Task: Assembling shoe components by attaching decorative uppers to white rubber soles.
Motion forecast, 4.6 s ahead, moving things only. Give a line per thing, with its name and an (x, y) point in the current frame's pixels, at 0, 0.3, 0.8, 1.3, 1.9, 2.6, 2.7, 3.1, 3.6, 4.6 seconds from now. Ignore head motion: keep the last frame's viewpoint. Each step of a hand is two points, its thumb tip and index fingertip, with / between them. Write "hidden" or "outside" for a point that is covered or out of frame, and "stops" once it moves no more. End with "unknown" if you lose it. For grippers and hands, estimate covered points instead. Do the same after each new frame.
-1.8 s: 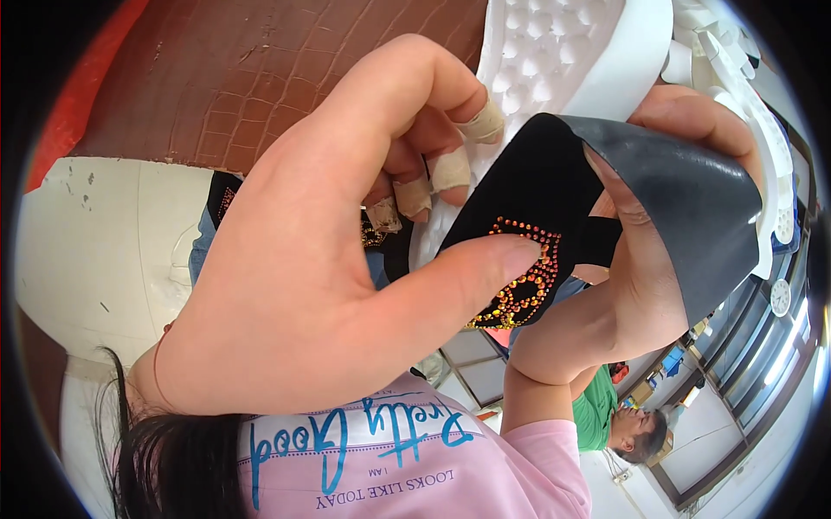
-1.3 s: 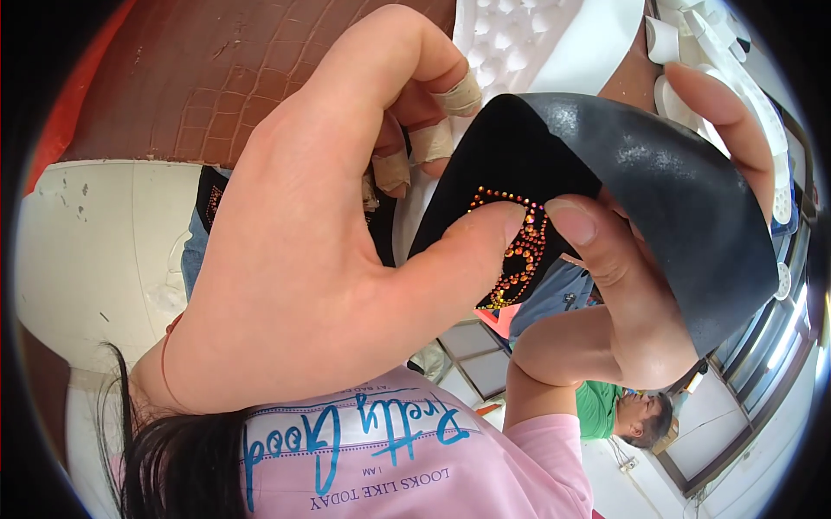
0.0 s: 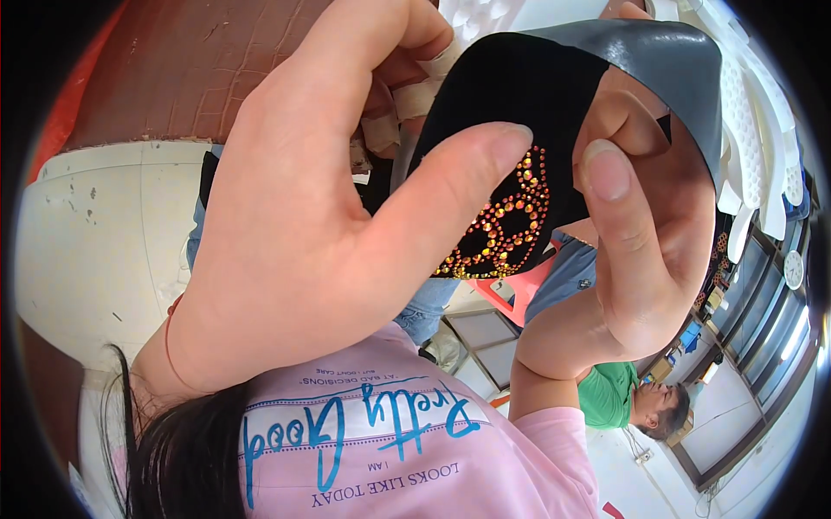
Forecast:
white rubber wedge sole: (500, 18) (492, 78) (492, 78) (492, 78) (492, 78) (516, 69) (505, 57) (527, 49) (540, 52) (523, 84)
black rhinestone-decorated strip: (519, 117) (516, 143) (509, 158) (521, 165) (518, 207) (532, 211) (528, 181) (607, 152) (654, 73) (673, 105)
left hand: (455, 144)/(453, 64) (435, 155)/(449, 89) (440, 165)/(460, 130) (408, 266)/(422, 224) (407, 291)/(409, 267) (518, 213)/outside (541, 189)/outside unknown
right hand: (562, 180)/(595, 102) (546, 185)/(589, 41) (554, 180)/(597, 46) (589, 210)/(622, 73) (561, 233)/(609, 92) (618, 165)/(722, 58) unknown

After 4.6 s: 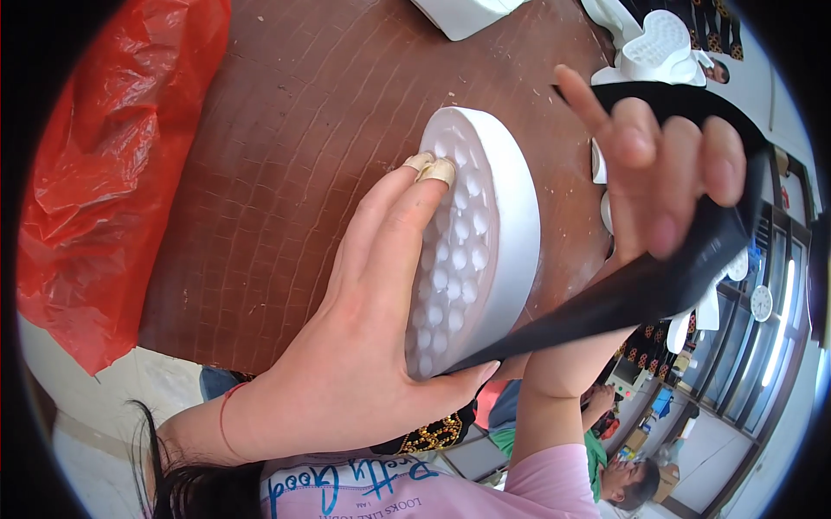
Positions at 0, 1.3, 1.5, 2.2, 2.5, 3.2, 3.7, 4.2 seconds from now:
white rubber wedge sole: (470, 259) (486, 263) (470, 265) (456, 273) (456, 248) (601, 325) (529, 296) (453, 328)
black rhinestone-decorated strip: (545, 335) (522, 322) (525, 278) (513, 256) (515, 225) (665, 372) (590, 426) (507, 417)
left hand: (460, 358)/(445, 177) (479, 362)/(460, 207) (480, 364)/(460, 209) (488, 357)/(450, 188) (514, 323)/(459, 166) (558, 409)/(634, 348) (536, 350)/(591, 362) (438, 396)/(474, 398)
right hand: (602, 182)/(601, 59) (642, 115)/(626, 72) (571, 89)/(552, 60) (480, 95)/(474, 62) (480, 87)/(474, 49) (700, 279)/(713, 260) (613, 462)/(608, 461) (514, 460)/(508, 460)

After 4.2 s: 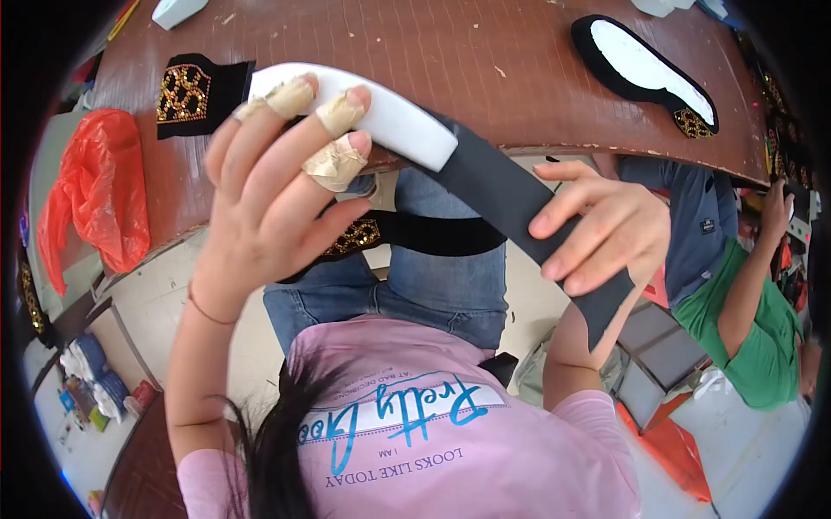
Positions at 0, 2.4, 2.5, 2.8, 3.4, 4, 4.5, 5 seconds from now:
white rubber wedge sole: (364, 117) (363, 96) (434, 141) (408, 167) stops
black rhinestone-decorated strip: (487, 179) (364, 139) (357, 134) (394, 106) (326, 164) (290, 174) (311, 136) (304, 122)
left hand: (346, 187)/(368, 160) (362, 186)/(313, 131) (357, 187)/(304, 132) (283, 203)/(202, 180) (266, 167)/(246, 174) (277, 187)/(243, 193) (283, 157)/(263, 178) (273, 150)/(264, 180)
right hand: (589, 284)/(579, 286) (350, 75)/(335, 60) (351, 75)/(335, 62) (379, 73)/(359, 57) (318, 151)/(292, 128) (298, 119)/(269, 99) (318, 79)/(309, 64) (316, 72)/(310, 53)

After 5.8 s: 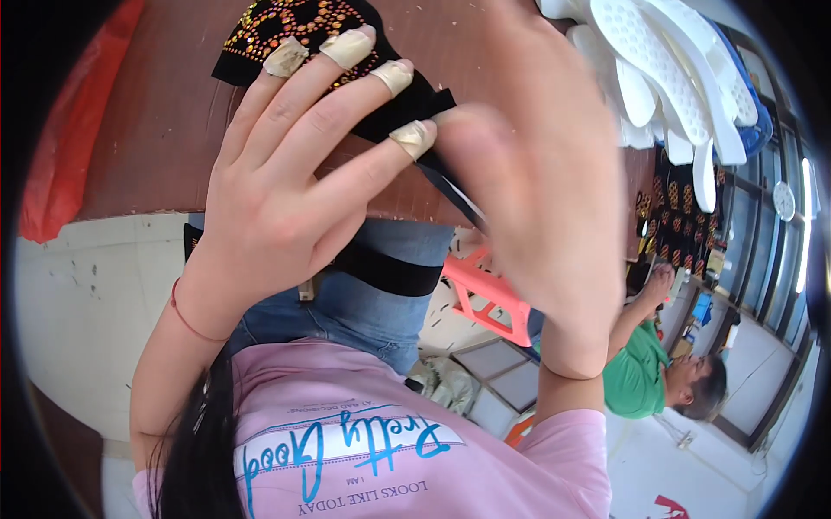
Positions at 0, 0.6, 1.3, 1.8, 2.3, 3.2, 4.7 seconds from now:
white rubber wedge sole: (441, 182) (451, 197) (424, 147) (444, 164) (460, 184) (540, 179) (645, 312)
black rhinestone-decorated strip: (396, 110) (426, 135) (452, 145) (454, 140) (457, 156) (486, 121) (661, 273)
left hand: (348, 162)/(396, 136) (391, 183)/(424, 146) (457, 169)/(500, 131) (458, 165)/(507, 126) (476, 189)/(499, 144) (722, 74)/(656, 16) (518, 409)/(679, 416)
right hand: (465, 87)/(474, 52) (661, 184)/(657, 105) (491, 193)/(524, 157) (490, 197)/(524, 165) (519, 235)/(584, 192) (564, 238)/(575, 170) (591, 321)/(629, 233)

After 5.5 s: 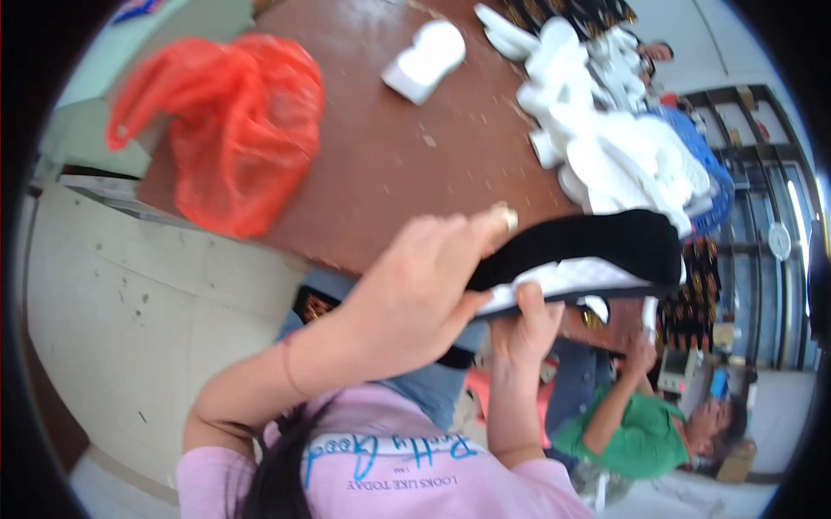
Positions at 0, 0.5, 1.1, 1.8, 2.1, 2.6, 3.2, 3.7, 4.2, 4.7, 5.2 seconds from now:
white rubber wedge sole: (552, 282) outside outside outside stops
black rhinestone-decorated strip: (552, 244) outside outside outside stops
white rubber wedge sole: (425, 61) (425, 61) (425, 61) (410, 25) (387, 33) (421, 43) (529, 129) (461, 223) (450, 222) (467, 250) (467, 250)
black rhinestone-decorated strip: (317, 308) (317, 308) (317, 308) (317, 308) (317, 308) (317, 308) (317, 308) (317, 308) (317, 308) (438, 384) (531, 417)
left hand: (471, 287)/(507, 213) outside outside unknown
right hand: (518, 283)/(542, 247) (497, 159)/(543, 114) (487, 241)/(497, 205) (366, 46)/(422, 23) (373, 41)/(428, 25) (367, 51)/(432, 43) (522, 195)/(538, 158) (515, 261)/(509, 204) (371, 322)/(374, 291) (413, 366)/(407, 342) (511, 414)/(504, 400)

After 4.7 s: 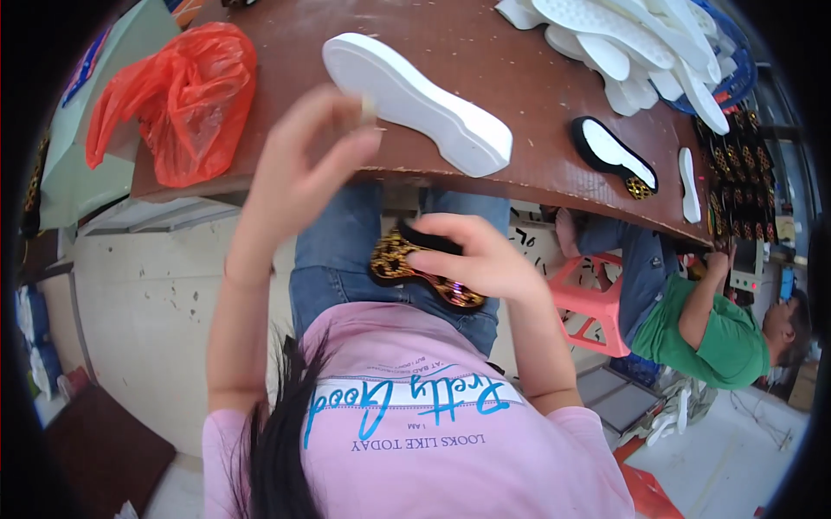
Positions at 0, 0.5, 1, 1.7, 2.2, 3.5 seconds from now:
white rubber wedge sole: (418, 104) (418, 104) (418, 104) (424, 110) (414, 79) (414, 79)
black rhinestone-decorated strip: (422, 270) (509, 271) (552, 249) (513, 220) (502, 184) (472, 158)
left hand: (362, 137)/(368, 105) (474, 231)/(483, 219) (467, 117)/(492, 75) (379, 98)/(382, 65) (441, 130)/(431, 142) (423, 144)/(420, 64)
right hand: (414, 264)/(408, 240) (550, 316)/(538, 297) (560, 226)/(548, 212) (525, 176)/(517, 162) (510, 136)/(499, 132) (481, 184)/(473, 179)

